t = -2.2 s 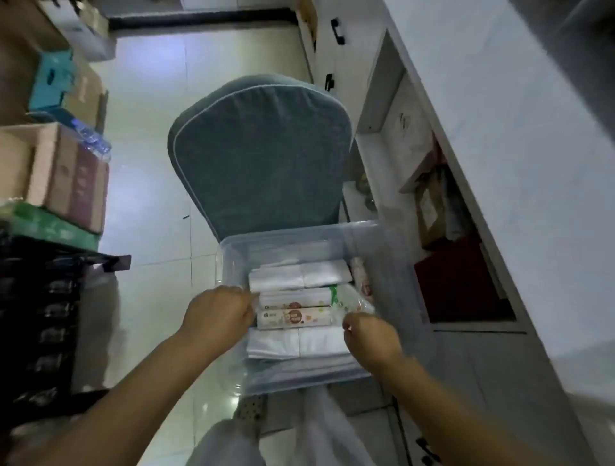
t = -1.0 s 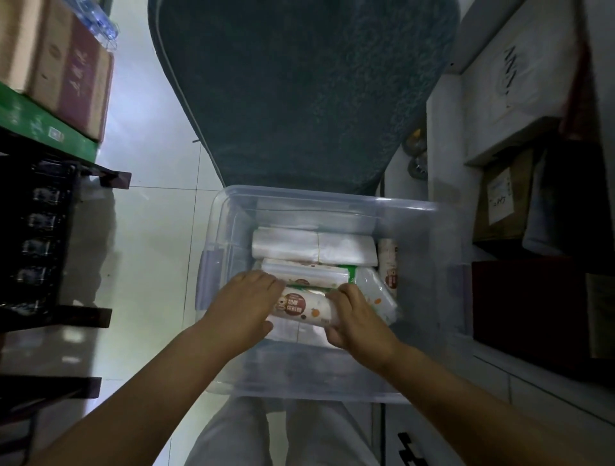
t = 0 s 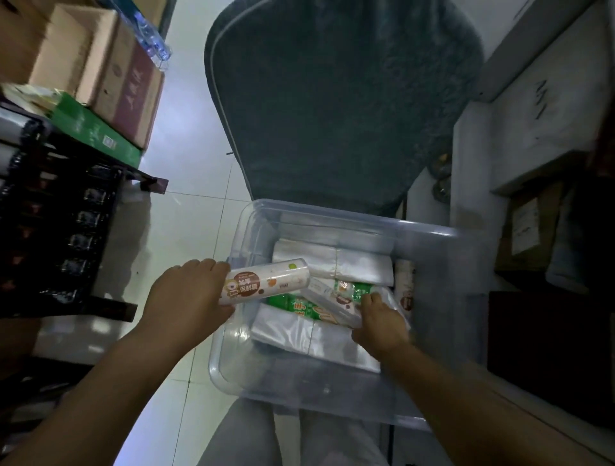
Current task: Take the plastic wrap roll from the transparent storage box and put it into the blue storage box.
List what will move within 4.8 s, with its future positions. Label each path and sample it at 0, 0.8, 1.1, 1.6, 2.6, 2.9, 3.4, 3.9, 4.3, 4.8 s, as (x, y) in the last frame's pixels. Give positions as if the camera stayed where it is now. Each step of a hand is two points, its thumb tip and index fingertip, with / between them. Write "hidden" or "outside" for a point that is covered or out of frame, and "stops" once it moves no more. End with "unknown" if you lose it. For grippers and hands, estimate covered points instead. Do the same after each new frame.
plastic wrap roll with printed label: (261, 281) outside hidden hidden hidden hidden hidden hidden hidden hidden
left hand: (233, 308)/(227, 275) outside unknown
right hand: (354, 328)/(360, 303) outside unknown

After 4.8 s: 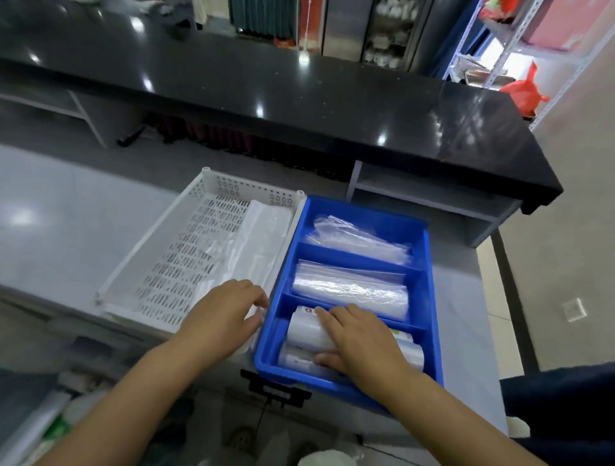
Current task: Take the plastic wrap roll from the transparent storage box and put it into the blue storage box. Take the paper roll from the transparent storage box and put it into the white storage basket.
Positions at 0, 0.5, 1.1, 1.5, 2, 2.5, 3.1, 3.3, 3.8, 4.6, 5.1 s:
unlabelled clear film roll: (332, 336) (291, 322) stops
rubber-banded white bag bundle: outside outside outside outside outside outside outside outside outside outside (142, 215)
rubber-banded white bag bundle: (13, 459) (13, 459) (13, 459) (13, 459) (13, 459) (13, 459) outside (12, 462) outside (42, 277) (256, 220)
left hand: (267, 309)/(272, 303) (101, 366)/(99, 364) outside outside outside outside outside outside outside outside (142, 223)/(138, 235)
right hand: (310, 351)/(311, 300) (205, 338)/(207, 318) outside outside outside outside outside outside outside (16, 303)/outside (239, 215)/(247, 209)

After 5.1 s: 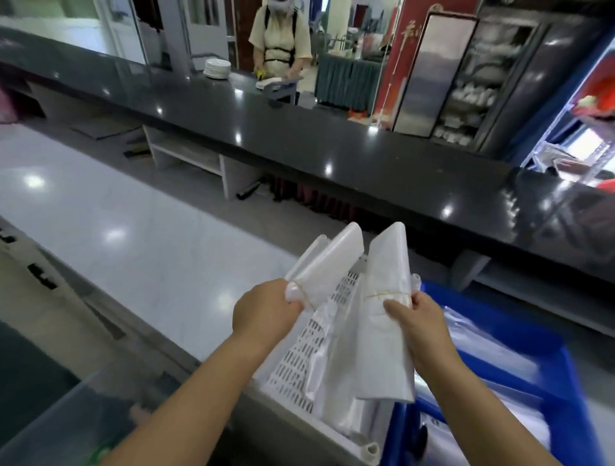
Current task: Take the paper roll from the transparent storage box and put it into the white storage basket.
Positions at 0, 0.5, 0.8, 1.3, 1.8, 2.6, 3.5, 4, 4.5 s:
rubber-banded white bag bundle: (302, 290) (312, 300) (312, 295) (309, 289) (304, 281) (304, 281) hidden hidden hidden
rubber-banded white bag bundle: (386, 306) (388, 312) (376, 308) (301, 295) (290, 281) (337, 333) (369, 290) stops
loose stack of white plastic bags: (341, 370) (341, 370) (341, 370) (341, 370) (357, 354) (375, 355) (324, 328) (323, 319) (320, 305)
left hand: (294, 295)/(289, 307) (315, 327)/(314, 288) (319, 319)/(320, 294) (299, 286)/(303, 279) (288, 270)/(294, 259) (332, 320)/(338, 302) (290, 310)/(300, 288) (335, 369)/(344, 317) (326, 365)/(335, 324)
right hand: (383, 303)/(389, 298) (385, 310)/(391, 303) (373, 305)/(380, 300) (345, 326)/(321, 306) (354, 342)/(329, 329) (391, 366)/(375, 344) (374, 318)/(366, 302) (345, 348)/(344, 314) (340, 302)/(337, 301)

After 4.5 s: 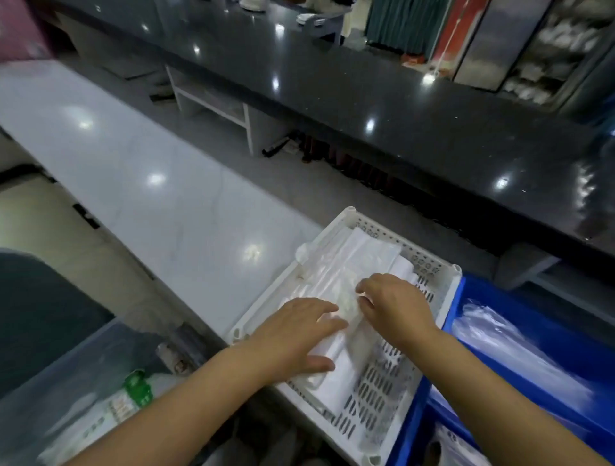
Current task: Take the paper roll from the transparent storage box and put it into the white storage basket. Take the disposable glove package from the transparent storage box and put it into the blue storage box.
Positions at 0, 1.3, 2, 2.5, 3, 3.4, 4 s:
green disposable glove package: hidden (107, 407) (144, 401) (75, 408) (6, 449) outside outside
green disposable glove package: hidden (125, 465) (125, 465) (125, 465) outside outside (136, 387)
left hand: (334, 361)/(350, 317) outside (64, 443)/(73, 431) (63, 423)/(69, 422) outside outside outside
right hand: (359, 291)/(357, 288) (133, 401)/(137, 394) (161, 401)/(174, 379) (98, 434)/(98, 418) (105, 430)/(113, 422) (129, 440)/(143, 428) (114, 378)/(109, 374)

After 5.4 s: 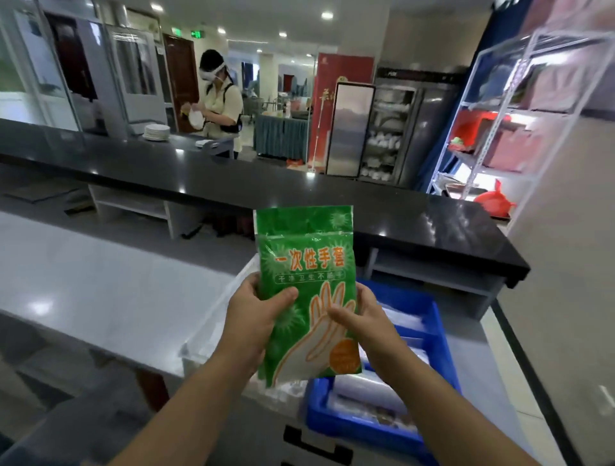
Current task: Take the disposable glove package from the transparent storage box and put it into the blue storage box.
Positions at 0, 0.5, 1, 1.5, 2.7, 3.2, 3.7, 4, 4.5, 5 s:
green disposable glove package: (307, 293) (417, 309) (466, 297) (461, 290) (375, 292) (391, 269) (391, 269) (391, 269) (394, 278) (392, 288)
green disposable glove package: (354, 288) (456, 257) (489, 247) (471, 243) (366, 270) (388, 270) (388, 270) (388, 270) (393, 271) (392, 273)
bunch of loose clear plastic gloves: (402, 318) (399, 313) (397, 311) (394, 312) (392, 325) (390, 286) (384, 306) (388, 306) stops
left hand: (295, 291)/(284, 274) (402, 308)/(394, 295) (382, 311)/(388, 297) (371, 316)/(372, 311) (358, 350)/(370, 339) (363, 308)/(372, 297) (358, 304)/(362, 307) (360, 305)/(362, 303) (370, 280)/(370, 262) (373, 272)/(371, 275)
right hand: (327, 308)/(335, 286) (422, 322)/(425, 319) (465, 303)/(475, 303) (463, 299)/(478, 300) (386, 295)/(383, 274) (391, 305)/(378, 271) (395, 318)/(392, 312) (409, 304)/(407, 301) (417, 291)/(426, 277) (422, 289)/(425, 284)

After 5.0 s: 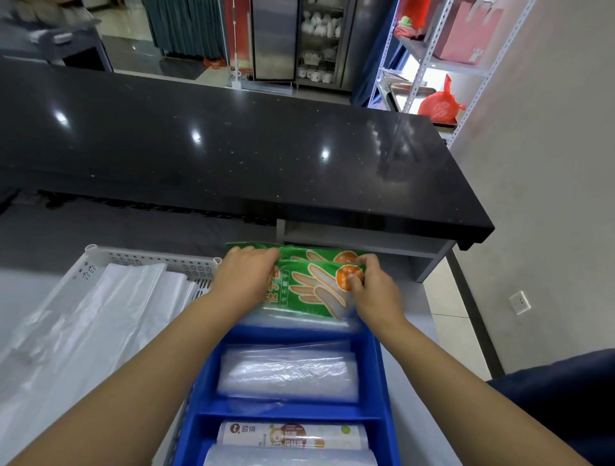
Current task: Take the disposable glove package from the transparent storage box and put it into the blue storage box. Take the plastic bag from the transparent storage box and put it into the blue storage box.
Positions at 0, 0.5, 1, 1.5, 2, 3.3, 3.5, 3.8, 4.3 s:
bunch of loose clear plastic gloves: (296, 321) (296, 321) (301, 320) (291, 320) (339, 328) hidden hidden hidden hidden
left hand: (274, 260)/(273, 264) (263, 252)/(267, 237) (274, 333)/(277, 315) (241, 310)/(267, 296) (136, 386)/(153, 369) outside outside outside outside
right hand: (350, 273)/(354, 261) (351, 268)/(358, 259) (328, 319)/(330, 303) (327, 316)/(315, 307) (266, 339)/(268, 347) outside outside outside outside

